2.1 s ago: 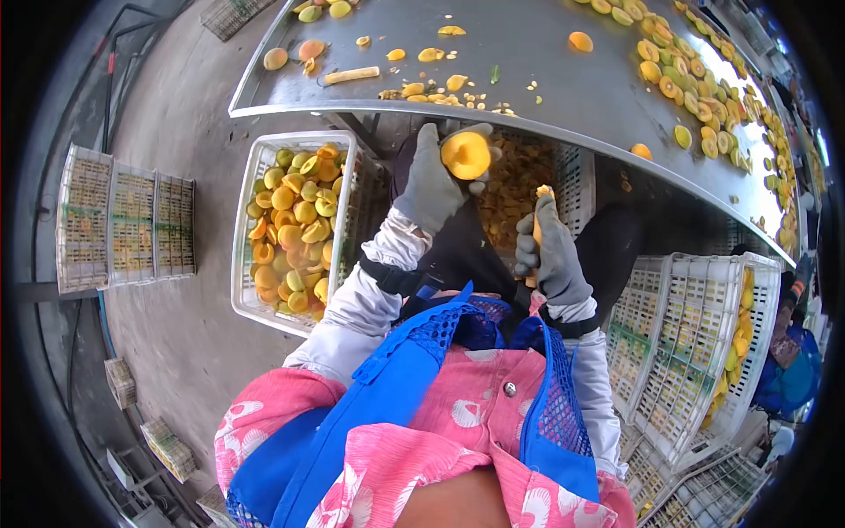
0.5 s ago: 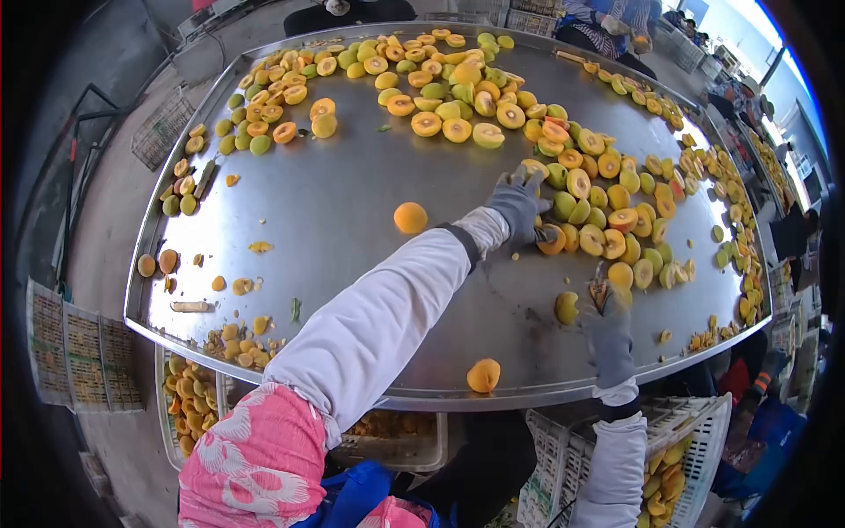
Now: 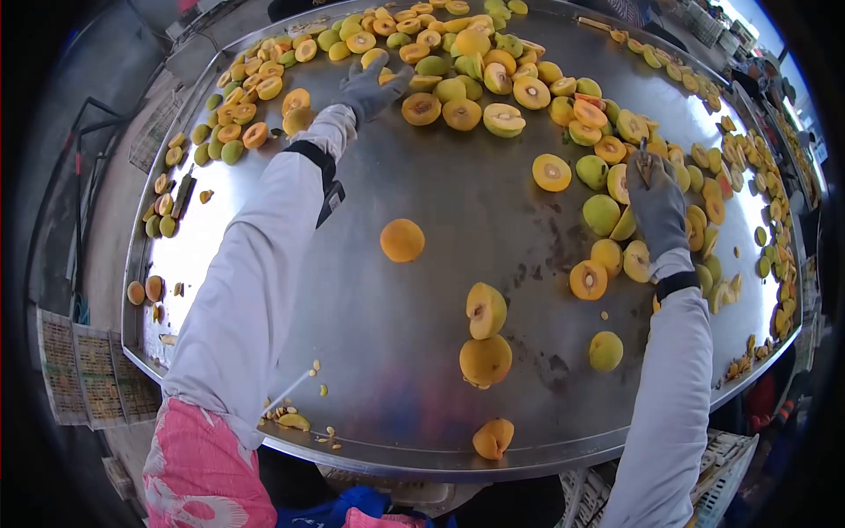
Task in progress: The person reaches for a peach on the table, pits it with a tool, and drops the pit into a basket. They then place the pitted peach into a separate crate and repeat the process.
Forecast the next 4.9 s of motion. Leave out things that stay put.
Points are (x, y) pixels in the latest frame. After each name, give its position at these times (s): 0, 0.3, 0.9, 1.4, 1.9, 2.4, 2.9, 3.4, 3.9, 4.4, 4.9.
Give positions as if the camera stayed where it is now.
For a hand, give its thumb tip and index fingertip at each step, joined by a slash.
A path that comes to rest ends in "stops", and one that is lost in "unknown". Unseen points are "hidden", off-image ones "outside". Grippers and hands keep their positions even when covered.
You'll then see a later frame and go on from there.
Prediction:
metal pitting tool with wooden handle: (644, 165) (607, 139) (504, 321) (429, 476) outside outside outside outside outside outside outside
yellow peach half: (486, 310) (486, 310) (486, 310) (370, 340) (319, 472) (323, 498) (337, 508) (358, 503) (344, 518) hidden hidden
orange peach half: hidden hidden (447, 368) (350, 433) (350, 433) (350, 433) (350, 433) (350, 433) (350, 433) (350, 433) (362, 434)
round orange-skinned peach half: (401, 240) (401, 240) (367, 367) (323, 428) stops
yellow-green peach half: hidden hidden (474, 320) (422, 344) stops
bunch of green and yellow peach halves: hidden hidden (509, 370) (474, 403) (486, 419) stops
left hand: (412, 78)/(386, 55) (480, 101)/(465, 70) (448, 343)/(457, 288) (343, 384)/(340, 354) (256, 514)/(274, 501) (244, 527)/outside outside outside outside (169, 434)/(172, 428) (373, 440)/(353, 395)
right hand: (631, 164)/(647, 159) (594, 138)/(612, 132) (490, 328)/(509, 292) (396, 481)/(420, 448) (279, 527)/(291, 514) outside outside outside outside outside outside/(353, 522)

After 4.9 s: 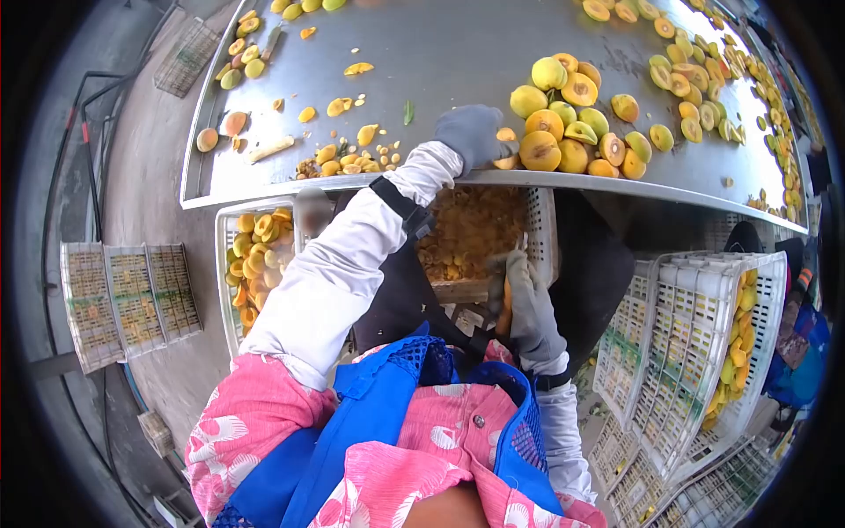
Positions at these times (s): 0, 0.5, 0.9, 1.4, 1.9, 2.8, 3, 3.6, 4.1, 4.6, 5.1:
metal pitting tool with wooden handle: (510, 284) (479, 232) (457, 272) (464, 283) (454, 306) (498, 257) (501, 235) (477, 259) (461, 313) (471, 311) (534, 276)
orange peach half: (504, 156) (461, 208) (429, 265) (452, 267) (468, 258) hidden hidden hidden hidden hidden hidden
round orange-skinned peach half: (506, 136) (506, 136) (506, 136) (506, 136) (506, 136) (474, 126) (472, 120) (477, 213) (480, 241) (368, 237) hidden
left hand: (519, 151)/(493, 124) (436, 182)/(477, 169) (430, 263)/(462, 213) (431, 225)/(472, 230) (460, 218)/(494, 241) (485, 127)/(475, 112) (482, 126)/(480, 95) (454, 223)/(495, 209) (459, 233)/(492, 255) (340, 225)/(355, 219) (535, 153)/(524, 132)
right hand: (518, 256)/(496, 268) (465, 241)/(461, 245) (439, 286)/(450, 266) (441, 288)/(444, 299) (469, 272)/(453, 322) (503, 247)/(485, 278) (500, 231)/(485, 262) (458, 271)/(464, 271) (455, 305)/(442, 334) (492, 286)/(465, 328) (545, 256)/(520, 283)

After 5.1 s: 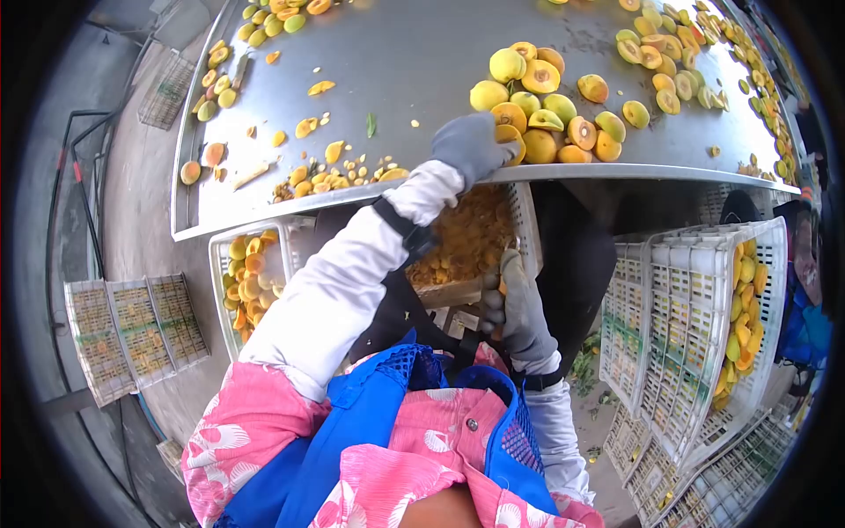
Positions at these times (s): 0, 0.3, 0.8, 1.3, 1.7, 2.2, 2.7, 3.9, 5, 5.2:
metal pitting tool with wooden handle: (506, 275) (510, 197) (450, 247) (444, 278) (436, 298) (408, 353) (414, 340) (432, 286) (473, 234) (465, 256)
yellow peach half: (508, 143) (496, 136) (427, 243) (408, 277) (428, 277) (398, 281) (423, 265) hidden hidden hidden
yellow-orange peach half: (510, 117) (510, 117) (510, 117) (510, 117) (510, 117) (510, 117) (510, 117) (510, 117) (448, 209) (442, 237)
left hand: (498, 148)/(484, 129) (493, 134)/(495, 124) (402, 225)/(436, 201) (364, 246)/(413, 230) (412, 240)/(432, 242) (375, 248)/(416, 249) (408, 229)/(436, 238) (237, 251)/(236, 247) (459, 222)/(450, 188) (448, 240)/(441, 207)
right hand: (515, 253)/(493, 283) (495, 205)/(494, 218) (426, 260)/(423, 260) (421, 295)/(435, 296) (408, 306)/(422, 307) (391, 314)/(394, 353) (399, 302)/(403, 338) (429, 270)/(425, 303) (455, 246)/(461, 256) (446, 267)/(448, 272)

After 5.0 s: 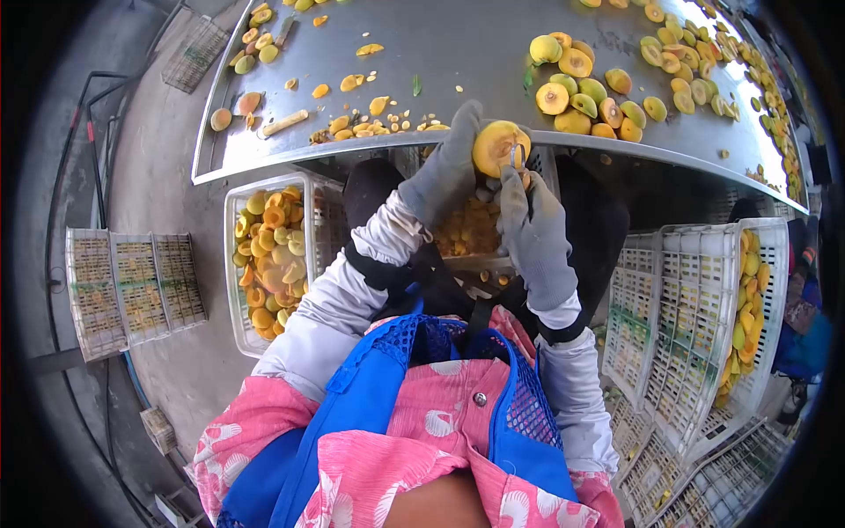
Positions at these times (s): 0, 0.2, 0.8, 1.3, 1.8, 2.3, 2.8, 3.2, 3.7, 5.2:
metal pitting tool with wooden handle: (520, 172) (516, 185) (500, 216) (482, 210) (470, 260) (476, 251) (488, 244) (540, 241) (552, 161) (486, 221)
yellow-orange peach half: (499, 148) (496, 166) (487, 196) (474, 187) (483, 201) (492, 210) (300, 208) hidden hidden hidden
yellow-green peach half: (552, 98) (552, 98) (552, 98) (552, 98) (552, 98) (552, 98) (552, 98) (552, 98) (538, 123) (492, 191)
left hand: (509, 159)/(500, 132) (503, 166)/(495, 142) (468, 154)/(487, 170) (450, 148)/(484, 171) (483, 162)/(494, 192) (488, 165)/(514, 199) (283, 185)/(288, 186) (521, 104)/(528, 77) (538, 112)/(534, 110) (486, 142)/(522, 166)
right hand: (505, 179)/(506, 195) (499, 192)/(495, 204) (478, 224)/(490, 222) (475, 209)/(462, 250) (474, 218)/(465, 273) (491, 219)/(477, 269) (505, 217)/(483, 260) (553, 220)/(521, 245) (541, 167)/(532, 184) (474, 215)/(467, 244)

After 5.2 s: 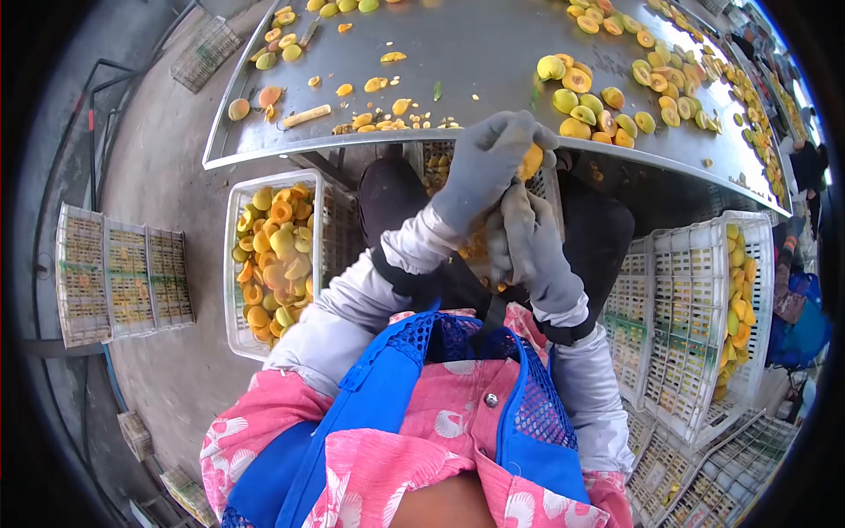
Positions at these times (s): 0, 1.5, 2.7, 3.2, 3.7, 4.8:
metal pitting tool with wooden handle: (515, 193) (504, 226) (549, 167) (527, 183) (521, 205) (504, 231)
yellow-green peach half: (527, 160) (283, 197) hidden hidden hidden hidden
yellow-green peach half: (551, 67) (551, 67) (536, 147) (523, 159) (514, 169) (517, 185)
left hand: (525, 117)/(549, 141) (302, 174)/(297, 170) (524, 112)/(550, 128) (497, 119)/(533, 134) (510, 141)/(527, 153) (514, 141)/(533, 174)
right hand: (506, 186)/(496, 215) (517, 201)/(495, 240) (536, 176)/(525, 184) (510, 196)/(514, 194) (495, 220)/(485, 228) (507, 198)/(502, 245)

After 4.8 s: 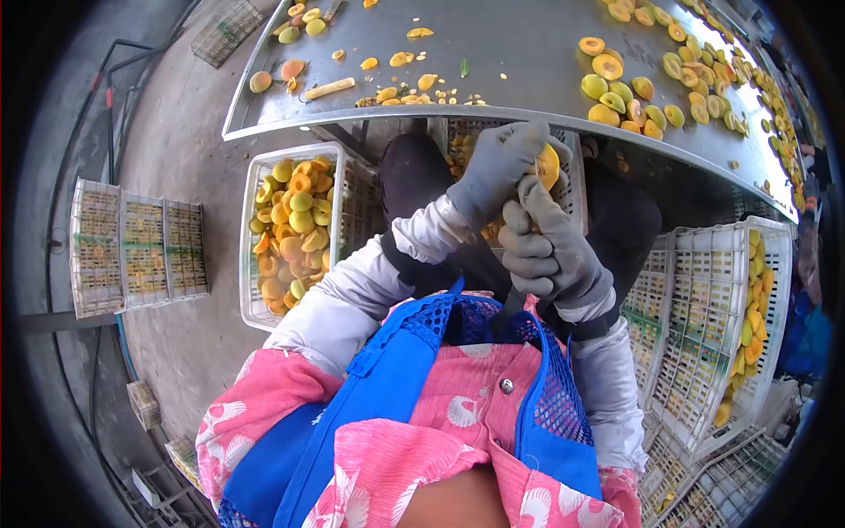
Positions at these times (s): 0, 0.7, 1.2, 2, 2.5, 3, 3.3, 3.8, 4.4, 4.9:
metal pitting tool with wooden handle: (528, 211) (452, 209) (527, 193) (561, 195) (594, 174) (506, 189) (478, 179) (471, 192) (471, 186) (467, 195)
yellow-green peach half: (544, 165) (460, 178) hidden hidden hidden hidden hidden hidden hidden hidden
yellow peach half: (607, 66) (607, 66) (607, 66) (607, 66) (560, 65) (462, 138) (443, 151) (447, 163) (466, 151) (485, 164)
left hand: (542, 119)/(560, 155) (421, 145)/(458, 152) (326, 135)/(319, 132) (609, 60)/(614, 47) (569, 72)/(559, 59) (453, 131)/(462, 119) (400, 125)/(454, 114) (416, 126)/(457, 136) (452, 123)/(475, 128) (471, 125)/(505, 153)
right hand: (534, 177)/(526, 225) (461, 193)/(461, 237) (524, 184)/(515, 213) (551, 212)/(546, 205) (587, 169)/(573, 176) (501, 159)/(490, 176) (463, 193)/(481, 199) (458, 205)/(477, 196) (450, 193)/(455, 203) (463, 186)/(472, 219)

